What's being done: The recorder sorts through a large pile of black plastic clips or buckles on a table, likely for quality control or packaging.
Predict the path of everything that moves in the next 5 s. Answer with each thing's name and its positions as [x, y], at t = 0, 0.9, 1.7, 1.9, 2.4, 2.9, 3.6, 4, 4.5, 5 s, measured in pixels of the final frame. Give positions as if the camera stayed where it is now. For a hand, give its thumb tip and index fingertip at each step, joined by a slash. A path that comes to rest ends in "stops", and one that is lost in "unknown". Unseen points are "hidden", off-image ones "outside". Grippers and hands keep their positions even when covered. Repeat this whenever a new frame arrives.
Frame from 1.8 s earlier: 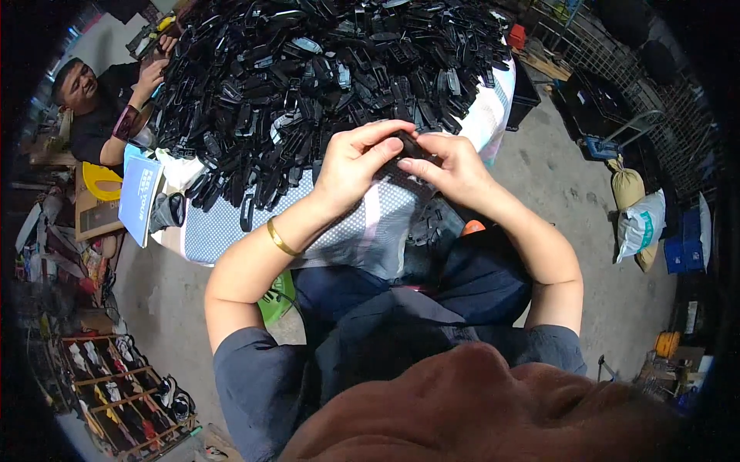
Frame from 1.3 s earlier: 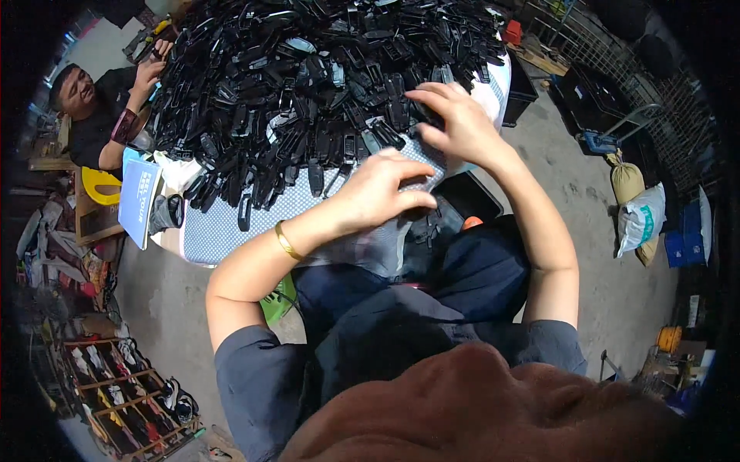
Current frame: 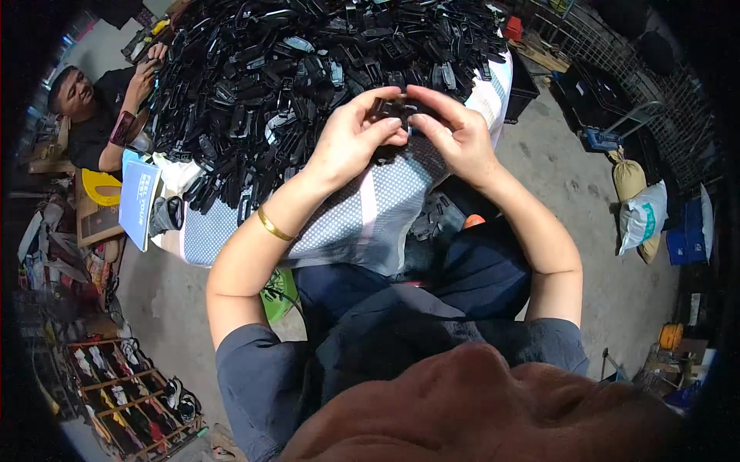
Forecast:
black plastic clip: [393, 111] [408, 123] hidden hidden hidden hidden hidden hidden hidden hidden
black plastic clip: hidden hidden hidden hidden [405, 156] [410, 121] [414, 134] hidden hidden hidden
black plastic clip: hidden hidden hidden hidden hidden hidden hidden [377, 152] [380, 132] [383, 111]
left hand: [395, 119]/[396, 95] [392, 116]/[403, 97] [428, 201]/[440, 172] [423, 230]/[426, 207] [392, 162]/[398, 144] [404, 133]/[401, 112] [400, 128]/[411, 114] [376, 163]/[392, 142] [403, 163]/[407, 155] [381, 105]/[382, 88]
right hand: [414, 122]/[407, 90] [404, 142]/[403, 125] [416, 146]/[407, 129] [406, 152]/[402, 139] [434, 157]/[431, 145] [426, 128]/[415, 116] [404, 153]/[403, 142] [445, 217]/[444, 196] [397, 96]/[404, 84] [401, 92]/[404, 79]

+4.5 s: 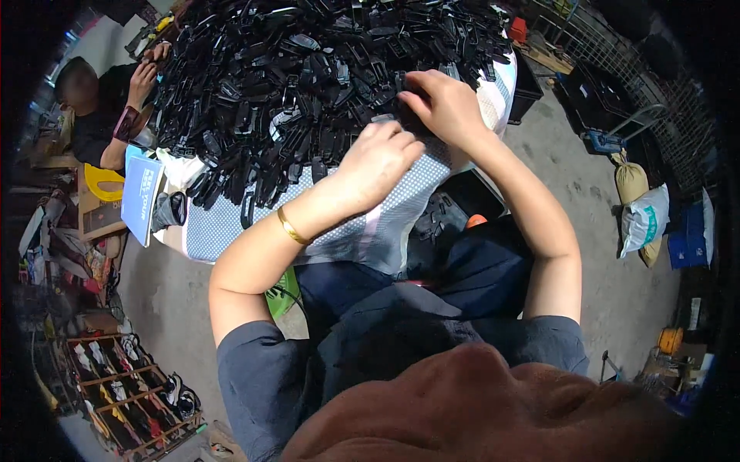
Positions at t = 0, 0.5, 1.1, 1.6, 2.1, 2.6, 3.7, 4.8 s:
black plastic clip: [384, 130] [387, 110] [401, 107] [407, 120] hidden hidden hidden hidden
black plastic clip: hidden hidden hidden hidden hidden hidden [399, 111] [413, 139]
left hand: [406, 161]/[411, 153] [386, 104]/[386, 87] [395, 114]/[393, 91] [395, 116]/[407, 100] [426, 206]/[431, 190] [404, 164]/[409, 148] [400, 126]/[400, 112] [402, 134]/[418, 121]
right hand: [401, 95]/[409, 83] [405, 91]/[409, 78] [404, 126]/[411, 103] [402, 142]/[406, 125] [444, 143]/[447, 128] [407, 94]/[402, 83] [414, 114]/[403, 109] [418, 163]/[426, 157]

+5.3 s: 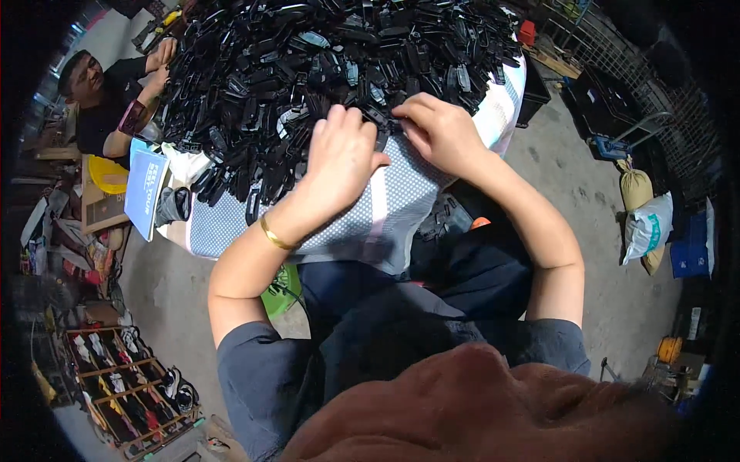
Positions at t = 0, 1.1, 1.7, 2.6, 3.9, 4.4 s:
black plastic clip: hidden [389, 125] [356, 100] [386, 118] hidden hidden
left hand: [382, 158]/[367, 137] [376, 131]/[370, 110] [351, 107]/[352, 74] [384, 121]/[386, 96] [399, 250]/[397, 232] [399, 152]/[400, 137]
right hand: [404, 128]/[398, 114] [406, 138]/[403, 117] [386, 154]/[380, 142] [395, 132]/[398, 120] [405, 187]/[391, 170] [448, 154]/[440, 142]

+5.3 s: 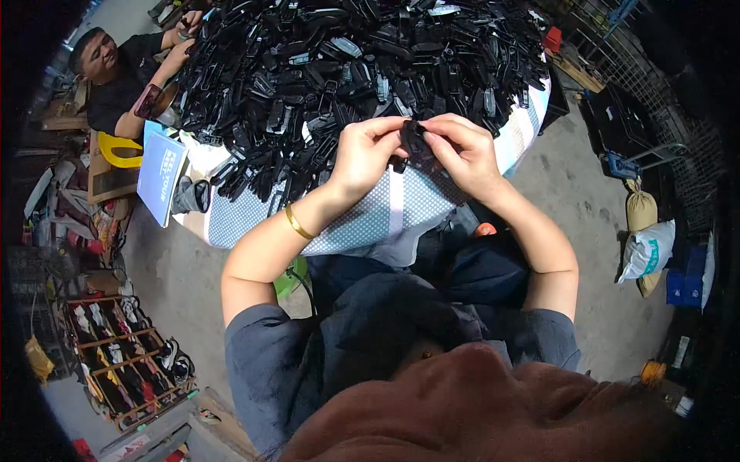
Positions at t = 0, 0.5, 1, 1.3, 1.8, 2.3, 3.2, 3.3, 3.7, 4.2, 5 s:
black plastic clip: [410, 136] [417, 139] [426, 153] [426, 161] hidden hidden hidden hidden hidden hidden hidden
black plastic clip frame: hidden hidden hidden hidden hidden hidden [439, 53] [460, 75] [434, 142] [431, 148] hidden
left hand: [399, 132]/[409, 123] [410, 143]/[421, 125] [412, 149]/[428, 138] [421, 164]/[432, 143] [436, 238]/[444, 215] [436, 194]/[444, 164] [427, 162]/[433, 146] [423, 154]/[428, 137] [417, 150]/[420, 123] [414, 142]/[423, 123] [422, 175]/[434, 155]
right hand: [430, 137]/[423, 126] [433, 147]/[429, 132] [419, 172]/[425, 158] [428, 181]/[432, 164] [473, 167]/[464, 144] [459, 153]/[441, 134] [449, 65]/[449, 47] [453, 82]/[447, 61] [440, 135]/[431, 132] [425, 159]/[430, 142] [456, 206]/[461, 187]

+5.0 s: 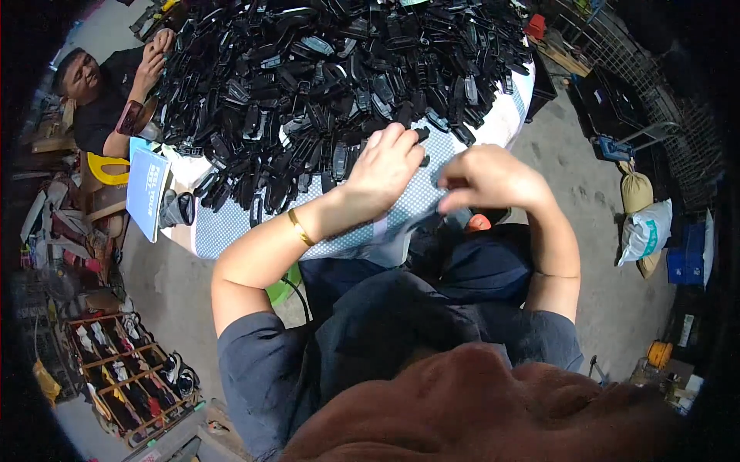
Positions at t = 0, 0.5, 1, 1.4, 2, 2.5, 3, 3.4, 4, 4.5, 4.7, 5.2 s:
black plastic clip: [420, 135] [416, 161] [392, 120] [400, 127] [397, 130] [408, 145] hidden hidden hidden hidden hidden hidden
black plastic clip: hidden hidden hidden hidden hidden hidden [422, 150] [410, 174] [398, 152] [403, 137] [402, 138] [413, 150]
black plastic clip frame: hidden hidden hidden hidden hidden hidden hidden hidden [433, 128] [412, 139] [410, 142] [419, 154]
left hand: [409, 170]/[420, 149] [422, 176]/[419, 151] [396, 134]/[401, 112] [390, 137]/[398, 113] [399, 147]/[398, 120] [394, 142]/[407, 127] [425, 221]/[430, 195] [414, 199]/[412, 167] [413, 166]/[413, 141] [397, 145]/[400, 124] [399, 147]/[397, 123] [398, 150]/[412, 134]
right hand: [446, 201]/[450, 181] [376, 23]/[385, 2] [411, 103]/[396, 94] [416, 136]/[407, 125] [411, 138]/[401, 134] [404, 167]/[403, 151] [435, 162]/[431, 141] [429, 178]/[421, 166] [424, 140]/[418, 119] [413, 152]/[412, 128] [411, 156]/[412, 131] [408, 171]/[411, 156]

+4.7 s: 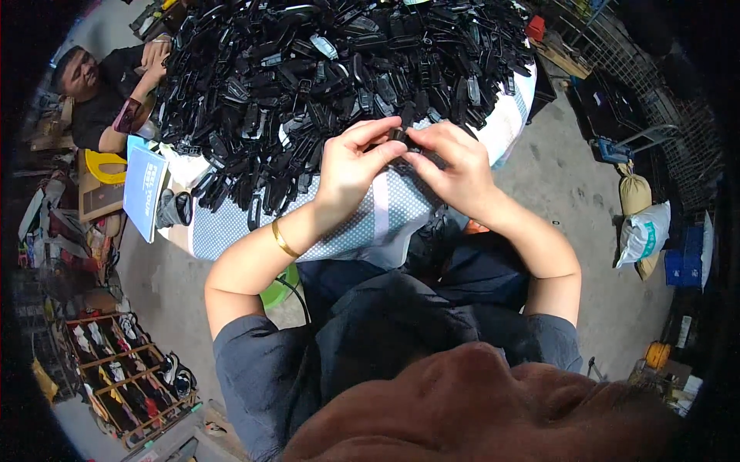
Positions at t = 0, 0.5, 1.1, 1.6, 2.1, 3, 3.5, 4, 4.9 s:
black plastic clip: [401, 139] [412, 151] hidden hidden hidden hidden hidden hidden hidden
black plastic clip frame: [409, 142] [418, 154] hidden hidden hidden hidden hidden hidden hidden
black plastic clip: hidden hidden [422, 175] [416, 178] [418, 183] [406, 149] [402, 136] [414, 143] hidden
left hand: [398, 148]/[396, 123] [398, 150]/[411, 135] [421, 190]/[429, 161] [419, 195]/[415, 168] [427, 196]/[424, 166] [405, 150]/[408, 133] [397, 148]/[395, 120] [396, 141]/[409, 124] [423, 171]/[438, 144]
right hand: [411, 157]/[412, 131] [407, 172]/[410, 156] [468, 146]/[479, 133] [434, 187]/[431, 175] [385, 23]/[375, 7] [421, 103]/[408, 79] [420, 142]/[409, 134] [406, 165]/[406, 146] [455, 157]/[449, 144]

